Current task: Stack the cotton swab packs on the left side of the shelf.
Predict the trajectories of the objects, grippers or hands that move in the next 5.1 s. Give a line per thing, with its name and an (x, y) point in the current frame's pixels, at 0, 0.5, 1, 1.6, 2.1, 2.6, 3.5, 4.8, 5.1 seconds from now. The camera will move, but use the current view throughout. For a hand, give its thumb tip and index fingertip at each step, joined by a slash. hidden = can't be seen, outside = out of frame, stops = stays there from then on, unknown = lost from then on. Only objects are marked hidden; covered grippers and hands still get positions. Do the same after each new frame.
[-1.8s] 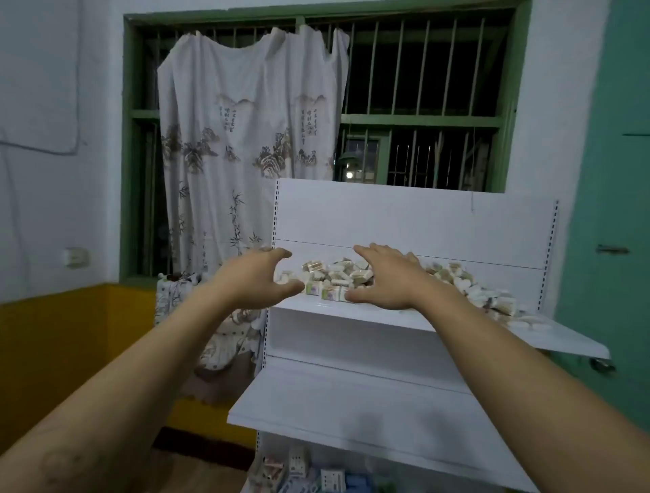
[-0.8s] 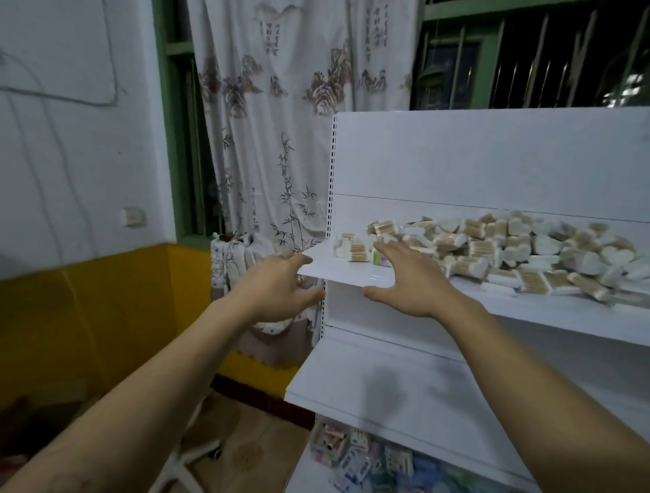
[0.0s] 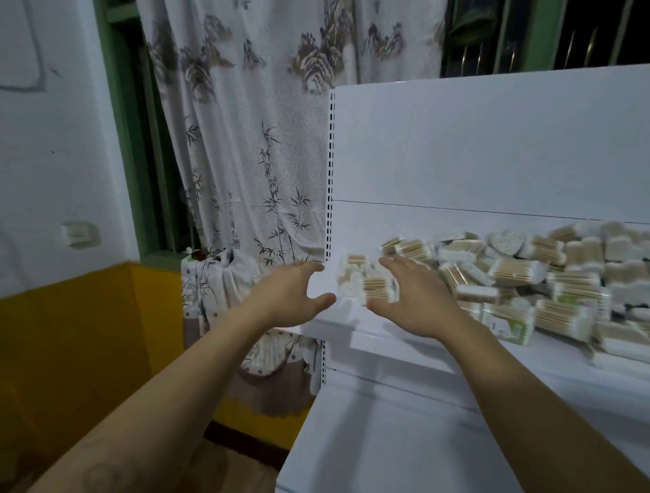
heart-shaped cotton swab pack: hidden (353, 261) (353, 261) (355, 259) (343, 251) (343, 250) (339, 241) stops
heart-shaped cotton swab pack: hidden (350, 270) (350, 270) (350, 270) (350, 270) (350, 270) (344, 265) (339, 257) (339, 257)
left hand: (336, 294)/(323, 263) (323, 252)/(322, 236) (334, 258)/(337, 244) (349, 262)/(345, 253) (351, 243)/(337, 234) (342, 248)/(339, 236) (338, 262)/(343, 254) (343, 252)/(338, 242) (344, 251)/(338, 241)
right hand: (366, 301)/(379, 254) (341, 252)/(350, 235) (350, 245)/(346, 238) (358, 245)/(349, 243) (346, 249)/(344, 245) (339, 266)/(339, 255) (344, 258)/(350, 259) (341, 261)/(341, 253) (341, 291)/(331, 272)

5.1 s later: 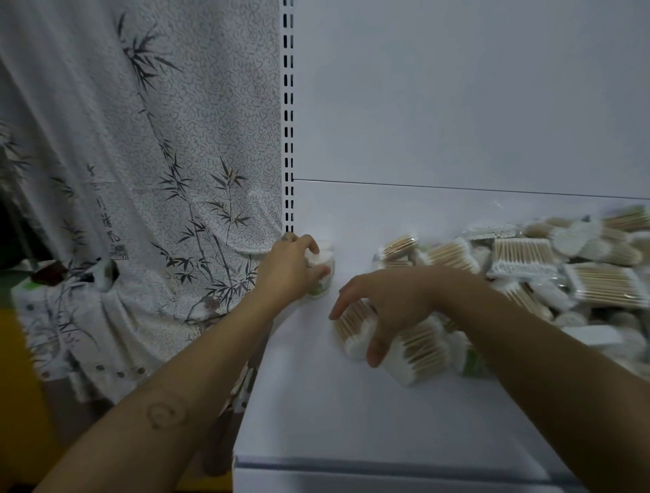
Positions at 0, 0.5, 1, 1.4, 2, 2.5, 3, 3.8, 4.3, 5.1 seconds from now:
heart-shaped cotton swab pack: (355, 327) (328, 299) (317, 274) (318, 284) (330, 277) (323, 278) stops
heart-shaped cotton swab pack: (387, 309) (387, 309) (387, 309) (387, 309) (383, 315) (364, 305) (337, 291) (326, 310) (322, 306) (332, 321)
heart-shaped cotton swab pack: (418, 351) (418, 351) (418, 351) (418, 351) (418, 351) (418, 351) (418, 351) (418, 351) (418, 351) (390, 341)
left hand: (329, 266)/(314, 248) (317, 250)/(318, 255) (328, 288)/(314, 245) (328, 294)/(307, 251) (352, 283)/(338, 248) (387, 328)/(348, 267) (352, 306)/(317, 281) (341, 317)/(299, 306) (332, 305)/(290, 303) (360, 324)/(342, 321)
right hand: (363, 363)/(325, 316) (323, 296)/(325, 285) (324, 245)/(327, 269) (368, 273)/(354, 268) (362, 301)/(360, 274) (369, 285)/(365, 272) (329, 249)/(330, 257) (345, 297)/(330, 287) (344, 295)/(327, 274) (369, 334)/(357, 310)

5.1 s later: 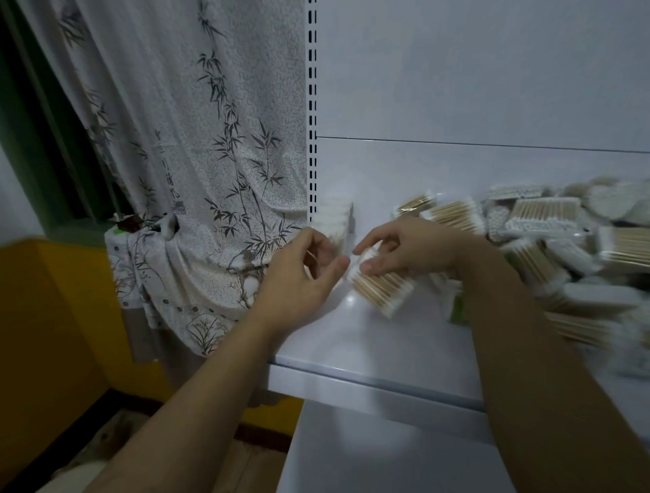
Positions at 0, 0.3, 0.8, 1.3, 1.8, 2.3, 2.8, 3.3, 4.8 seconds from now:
heart-shaped cotton swab pack: (381, 283) (373, 260) (327, 253) (325, 254) (325, 255) (325, 256) (325, 257) (324, 251) hidden
heart-shaped cotton swab pack: hidden hidden (395, 256) (395, 256) hidden hidden hidden hidden (381, 236)
left hand: (348, 259)/(333, 256) (374, 304)/(367, 225) (337, 246)/(311, 227) (343, 268)/(309, 223) (340, 270)/(309, 229) (339, 273)/(310, 227) (343, 276)/(312, 225) (351, 273)/(308, 218) (362, 280)/(345, 234)
right hand: (358, 272)/(354, 253) (367, 224)/(362, 231) (388, 205)/(382, 206) (379, 223)/(363, 214) (356, 250)/(325, 227) (350, 252)/(322, 231) (348, 254)/(321, 234) (356, 244)/(330, 217) (376, 216)/(380, 211)

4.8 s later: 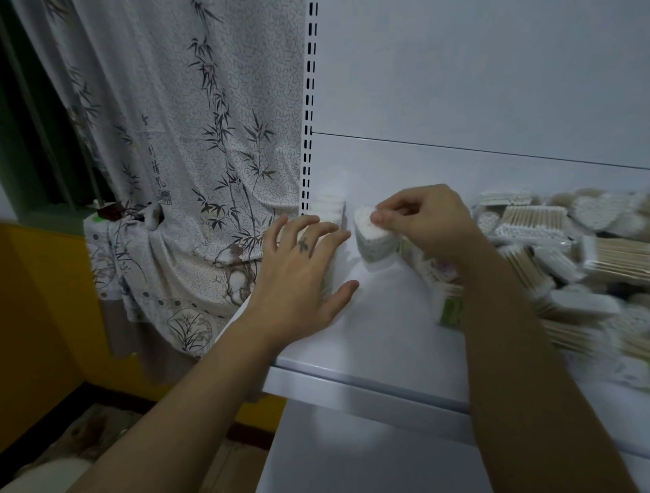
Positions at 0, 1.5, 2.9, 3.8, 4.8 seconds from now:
heart-shaped cotton swab pack: (376, 236) (322, 280) (307, 278) stops
bunch of cotton swab packs: (411, 219) (411, 219) (411, 219) (412, 217) (468, 156)
left hand: (355, 280)/(339, 233) (331, 300)/(307, 234) (332, 278)/(302, 191) (401, 232)/(387, 201) (414, 209)/(409, 192)
right hand: (371, 215)/(375, 211) (329, 288)/(327, 250) (369, 252)/(396, 186) (406, 230)/(403, 188) (459, 162)/(473, 137)

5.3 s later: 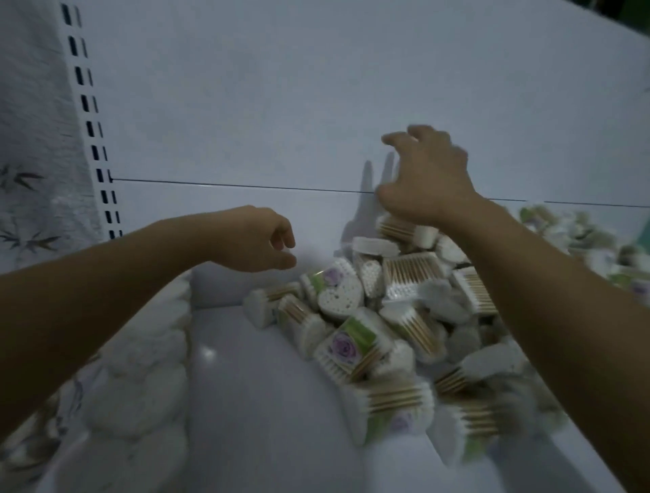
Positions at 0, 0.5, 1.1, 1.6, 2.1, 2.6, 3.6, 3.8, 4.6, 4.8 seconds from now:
heart-shaped cotton swab pack: (272, 303) (259, 305) (248, 250) (246, 260) (212, 279) (212, 286) hidden hidden (226, 304) (226, 304)
heart-shaped cotton swab pack: (302, 323) (302, 323) (302, 323) (302, 323) (302, 323) (302, 323) (272, 328) (271, 330) (282, 299) (282, 299)
heart-shaped cotton swab pack: (335, 289) (335, 289) (335, 289) (335, 289) (335, 289) (335, 289) hidden hidden (252, 348) (282, 334)
left hand: (298, 260)/(294, 246) (228, 259)/(226, 244) (216, 245)/(213, 187) (200, 244)/(207, 199) (161, 269)/(166, 283) (157, 276)/(149, 311) (261, 305)/(261, 271) (260, 323)/(258, 274) (227, 317)/(238, 279) (228, 316)/(246, 261)
right hand: (373, 183)/(381, 144) (252, 320)/(244, 278) (242, 240)/(244, 227) (222, 264)/(238, 234) (204, 305)/(216, 259) (224, 293)/(219, 268) (281, 339)/(265, 291) (287, 331)/(269, 305) (242, 367)/(232, 316) (254, 353)/(243, 317)

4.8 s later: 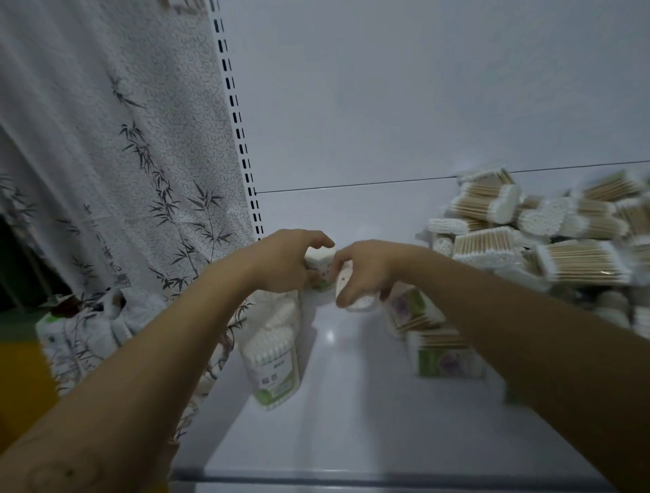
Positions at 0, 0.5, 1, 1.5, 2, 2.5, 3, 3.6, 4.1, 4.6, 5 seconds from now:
heart-shaped cotton swab pack: (366, 271) (366, 271) (366, 271) (366, 271) (366, 271) (365, 272) (312, 291) (315, 291) (320, 320) stops
heart-shaped cotton swab pack: (355, 288) (329, 218) (309, 277) (303, 278) (305, 280) (305, 280) hidden hidden hidden hidden hidden
heart-shaped cotton swab pack: (411, 308) (411, 308) (411, 308) (411, 308) (411, 308) (411, 308) (411, 308) (410, 306) (410, 305) (375, 267) (359, 226)
left hand: (320, 275)/(333, 239) (346, 239)/(327, 199) (288, 264)/(291, 249) (285, 267)/(290, 280) (303, 256)/(313, 249) (328, 254)/(338, 243) (286, 265)/(296, 259) (300, 269)/(307, 255) (384, 297)/(387, 276) (377, 293)/(360, 223) (349, 213)/(353, 195)
right hand: (339, 303)/(333, 280) (318, 221)/(334, 212) (320, 284)/(318, 254) (320, 278)/(318, 257) (355, 240)/(347, 220) (354, 269)/(371, 249) (311, 295)/(316, 265) (313, 299)/(319, 262) (410, 321)/(403, 278) (380, 289)/(379, 250) (343, 261)/(377, 213)

